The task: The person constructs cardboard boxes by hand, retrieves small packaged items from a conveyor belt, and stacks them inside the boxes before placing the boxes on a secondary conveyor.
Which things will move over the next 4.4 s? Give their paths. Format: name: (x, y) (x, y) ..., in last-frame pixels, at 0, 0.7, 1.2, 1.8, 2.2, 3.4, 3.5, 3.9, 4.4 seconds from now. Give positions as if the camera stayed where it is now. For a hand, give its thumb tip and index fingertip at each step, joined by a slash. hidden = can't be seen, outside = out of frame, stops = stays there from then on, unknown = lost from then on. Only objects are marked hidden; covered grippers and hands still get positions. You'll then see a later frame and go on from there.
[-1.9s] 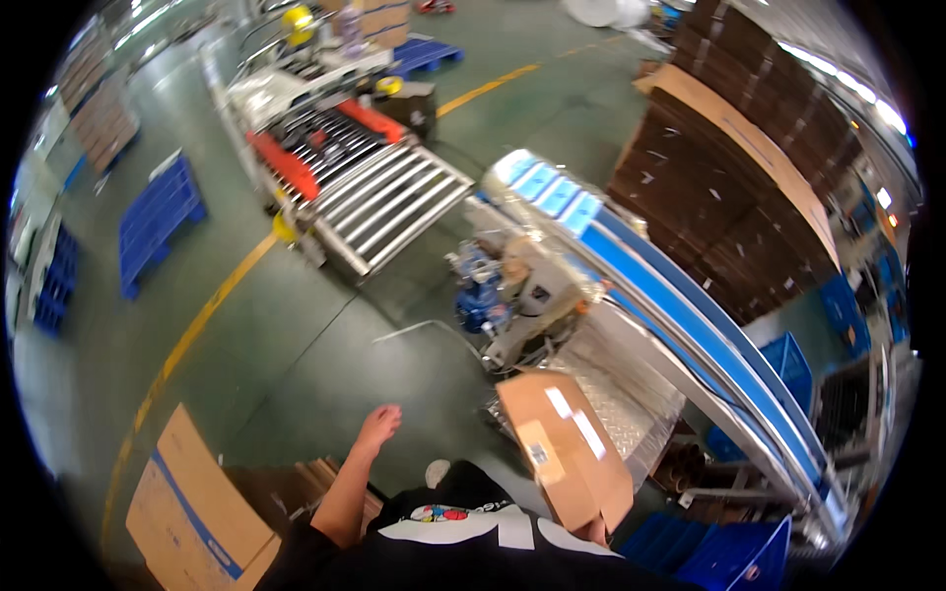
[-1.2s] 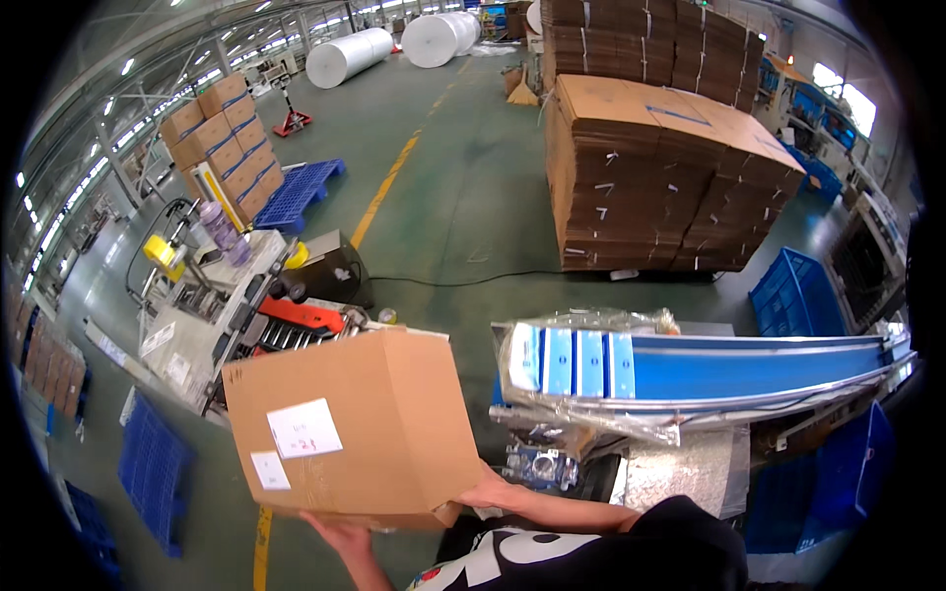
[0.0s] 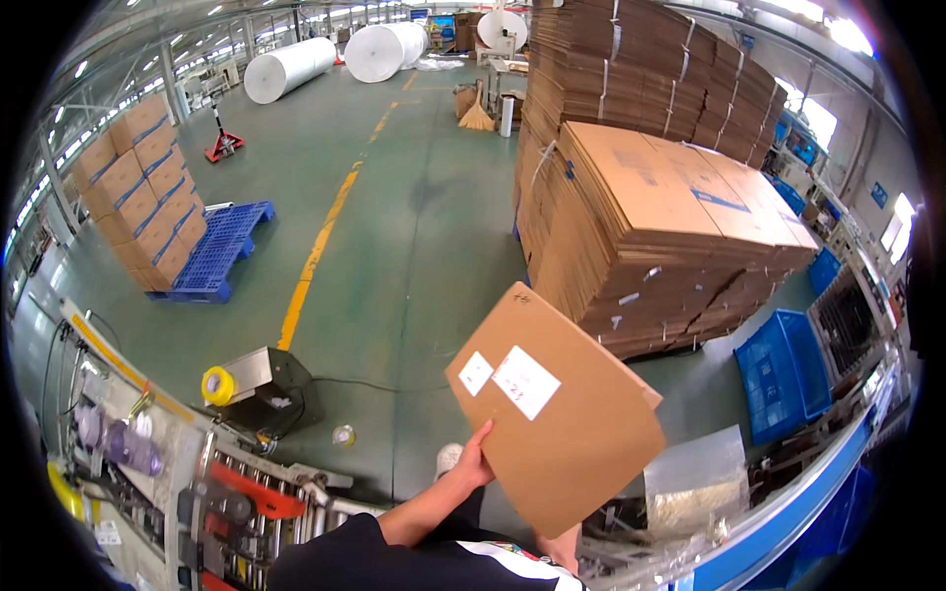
small cardboard box with white labels: (554, 406) (448, 243) (377, 191) (440, 125) (440, 109) (496, 48) (502, 48) (514, 54) (514, 54)
left hand: (488, 421)/(510, 423) (419, 249)/(428, 261) (358, 203)/(367, 213) (421, 121)/(424, 132) (426, 107)/(427, 117) (486, 45)/(488, 49) (492, 42)/(490, 49) (522, 81)/(524, 82) (508, 114)/(510, 120)
right hand: (533, 507)/(542, 494) (496, 227)/(484, 238) (449, 161)/(447, 169) (505, 199)/(504, 204) (500, 116)/(500, 119) (520, 106)/(517, 112) (515, 109)/(512, 114) (502, 115)/(501, 119) (471, 132)/(470, 135)

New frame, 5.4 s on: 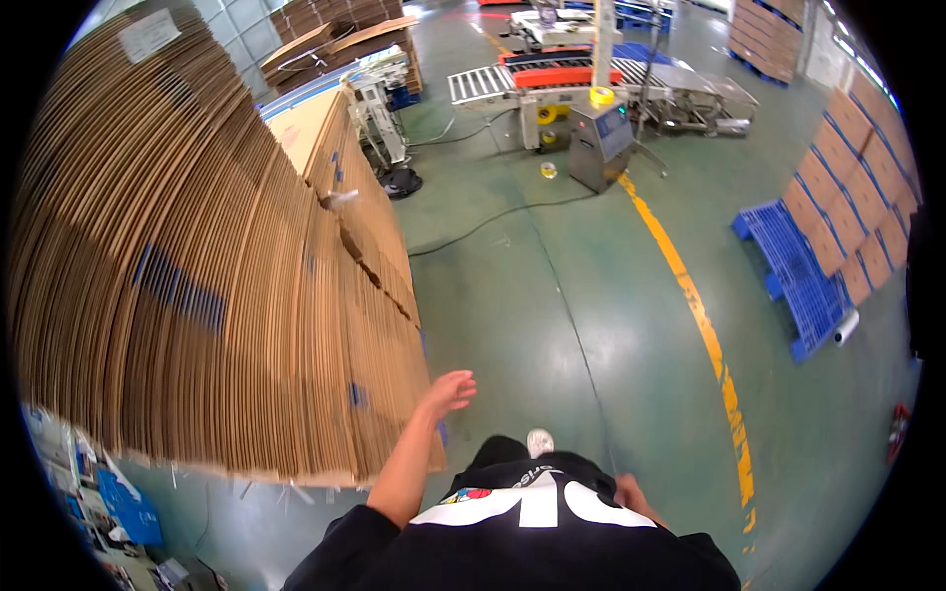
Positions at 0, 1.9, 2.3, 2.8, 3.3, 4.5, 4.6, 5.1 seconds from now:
large brown carton with blue print: hidden hidden (299, 46) (299, 46) (299, 46) (299, 46) (298, 46) (278, 42)
left hand: (458, 370)/(461, 369) outside outside (402, 34)/(400, 37) (393, 66)/(392, 71) (339, 76)/(338, 81) (339, 79)/(337, 84) (332, 82)/(330, 87)
right hand: (602, 483)/(604, 486) (503, 101)/(504, 104) (451, 60)/(451, 62) (416, 54)/(414, 54) (380, 45)/(376, 45) (317, 44)/(314, 40) (318, 42)/(317, 38) (288, 22)/(286, 21)

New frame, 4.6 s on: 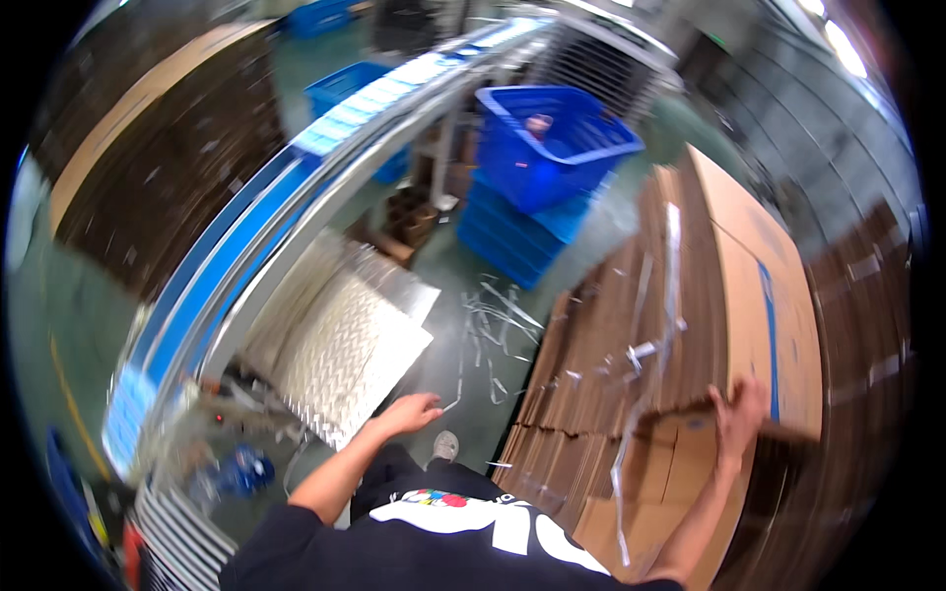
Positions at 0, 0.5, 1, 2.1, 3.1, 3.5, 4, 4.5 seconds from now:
large brown carton with blue print: (761, 295) (773, 191) (525, 35) (308, 226) (339, 301) (363, 285) (366, 276) (356, 305)
left hand: (438, 414)/(436, 401) (401, 381)/(398, 368) (307, 314)/(253, 272) (213, 267)/(207, 296) (346, 296)/(337, 290) (320, 240)/(306, 241) (407, 325)/(382, 298) (342, 281)/(315, 268)
right hand: (713, 388)/(739, 389) (832, 176)/(837, 158) unknown

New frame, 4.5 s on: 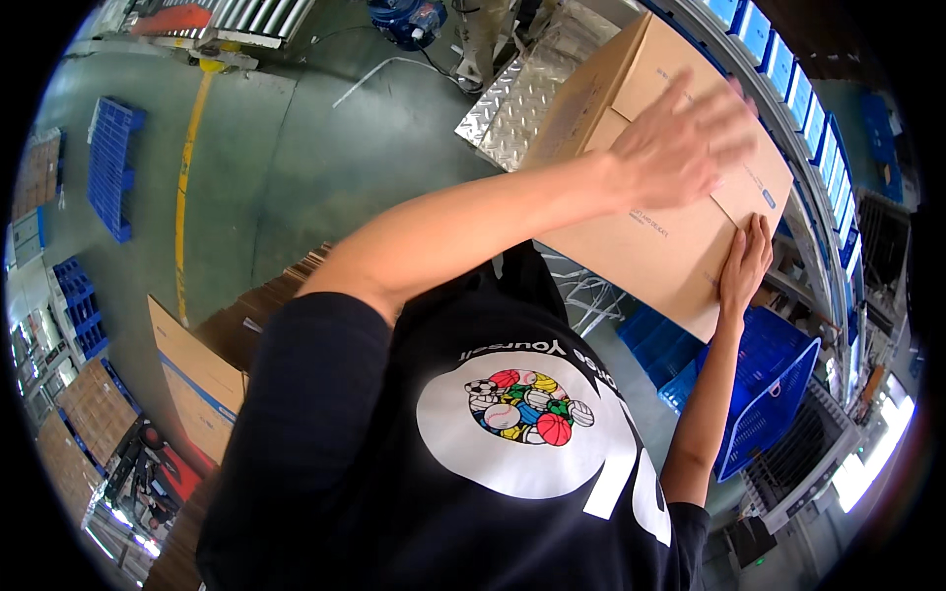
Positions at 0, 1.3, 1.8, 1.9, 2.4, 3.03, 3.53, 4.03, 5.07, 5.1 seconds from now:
large brown carton with blue print: (658, 177) (604, 222) (616, 197) (609, 195) (616, 186) (613, 176) stops
row of blue and white tissue packs: (820, 148) (820, 148) (820, 148) (820, 148) (820, 148) (816, 98) (805, 81) (697, 172) (601, 215) (603, 214)
left hand: (713, 183)/(732, 146) (470, 123)/(491, 141) (471, 84)/(484, 88) (543, 110)/(541, 67) (450, 85)/(460, 62) (721, 20)/outside (736, 17)/(708, 1) (592, 112)/(565, 52) (543, 196)/(537, 180) (547, 190)/(540, 176)
right hand: (742, 235)/(756, 218) (712, 303)/(728, 298) (536, 321)/(535, 308) (551, 331)/(557, 315) (711, 296)/(738, 284) (798, 154)/(822, 156) (800, 140)/(820, 121) (727, 281)/(755, 231) (633, 238)/(634, 232) (635, 238)/(636, 233)

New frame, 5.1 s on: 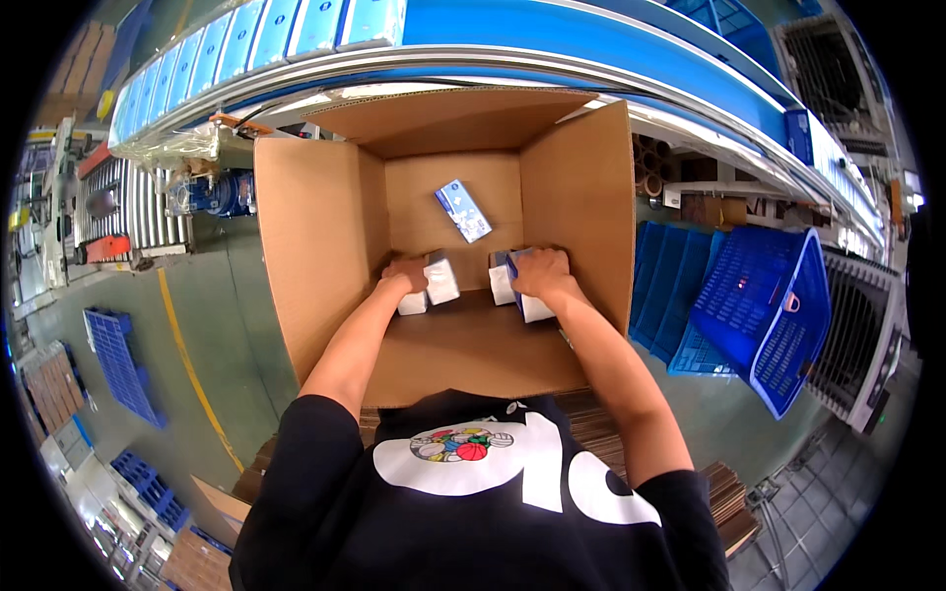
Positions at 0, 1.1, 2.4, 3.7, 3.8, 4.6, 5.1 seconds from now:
row of blue and white tissue packs: (473, 278) (468, 272) (454, 292) stops
row of blue and white tissue packs: (281, 33) (281, 33) (281, 33) outside outside (460, 244) (461, 256)
left hand: (425, 274)/(419, 260) (492, 261)/(489, 246) (358, 282)/(321, 243) (256, 17)/(260, 12) (254, 19)/(245, 9) (435, 246)/(435, 229) (133, 115)/(141, 106)
right hand: (519, 280)/(524, 268) (521, 251)/(530, 247) (587, 258)/(615, 233) outside outside (473, 220)/(476, 210) (501, 215)/(518, 215)

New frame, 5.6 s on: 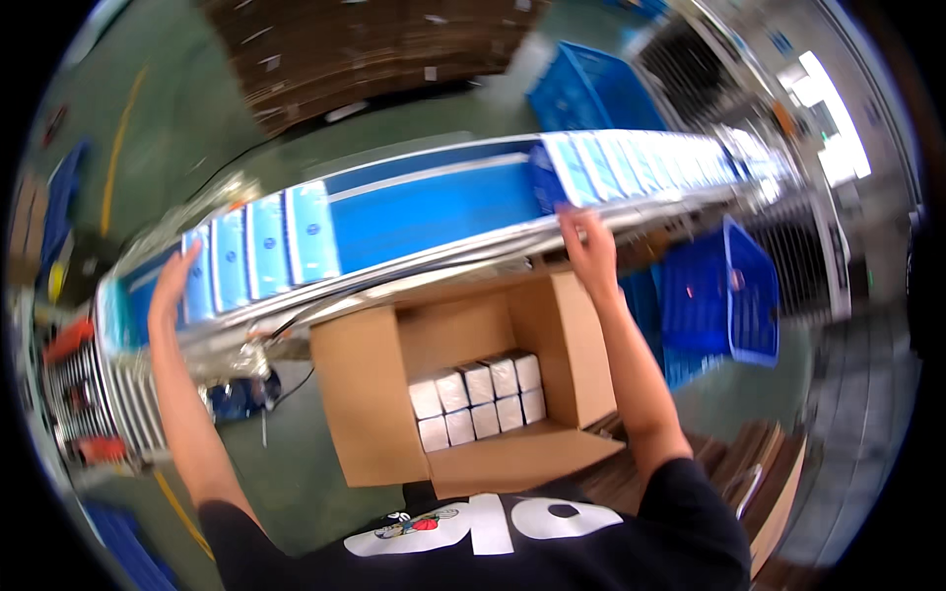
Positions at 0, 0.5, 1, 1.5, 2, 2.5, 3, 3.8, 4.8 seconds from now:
row of blue and white tissue packs: (259, 251) (447, 184) (494, 345) (463, 358) (467, 357) (467, 357) (467, 357) (467, 357) hidden
row of blue and white tissue packs: (633, 163) (633, 163) (633, 163) (633, 163) (633, 163) (475, 192) (526, 272) (556, 321) (480, 340)
left hand: (192, 246)/(197, 251) (396, 204)/(378, 192) (441, 388)/(375, 356) (442, 341)/(428, 334) (490, 337)/(491, 326) (420, 202)/(399, 190) (444, 345)/(358, 298) (456, 370)/(395, 339) (451, 399)/(454, 341)
right hand: (557, 227)/(558, 216) (520, 187)/(536, 147) (572, 351)/(589, 291) (487, 332)/(487, 330) (632, 183)/(629, 178) (519, 189)/(541, 172) (566, 297)/(593, 253) (568, 343)/(596, 299) (499, 328)/(526, 294)

